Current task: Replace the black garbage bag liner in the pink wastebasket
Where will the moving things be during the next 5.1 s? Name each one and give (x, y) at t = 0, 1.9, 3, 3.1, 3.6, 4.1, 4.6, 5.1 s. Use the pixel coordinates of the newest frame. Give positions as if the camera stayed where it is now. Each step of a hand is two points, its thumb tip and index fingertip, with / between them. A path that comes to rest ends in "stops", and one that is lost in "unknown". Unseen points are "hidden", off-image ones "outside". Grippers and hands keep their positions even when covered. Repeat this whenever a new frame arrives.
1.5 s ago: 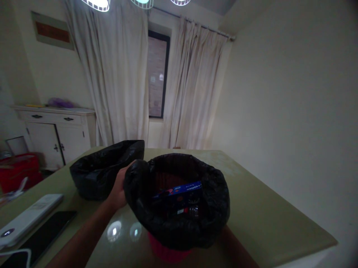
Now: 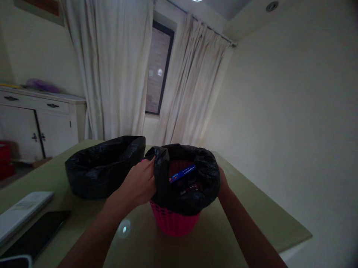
black garbage bag with trash inside: (182, 181) (173, 154) (173, 169) (175, 170) (170, 178) (174, 165) (173, 173) (170, 170)
left hand: (155, 173)/(163, 172) (132, 134)/(132, 135) (164, 169)/(172, 145) (165, 173)/(171, 145) (162, 155)/(165, 154) (154, 141)/(153, 147) (146, 140)/(146, 141) (143, 140)/(157, 131)

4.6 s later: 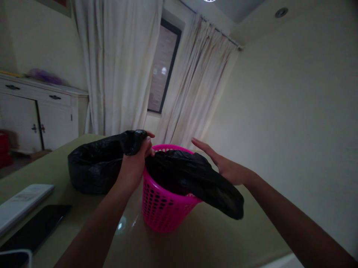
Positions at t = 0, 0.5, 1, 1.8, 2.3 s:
black garbage bag with trash inside: (180, 173) (177, 170) (173, 173) (176, 179) (175, 180)
left hand: (154, 138)/(153, 139) (153, 137)/(165, 129) (167, 143)/(165, 132) (165, 157)/(174, 142) (166, 144)/(166, 151)
right hand: (205, 183)/(193, 142) (174, 132)/(173, 136) (159, 145)/(158, 141) (159, 152)/(163, 150) (160, 182)/(161, 171)

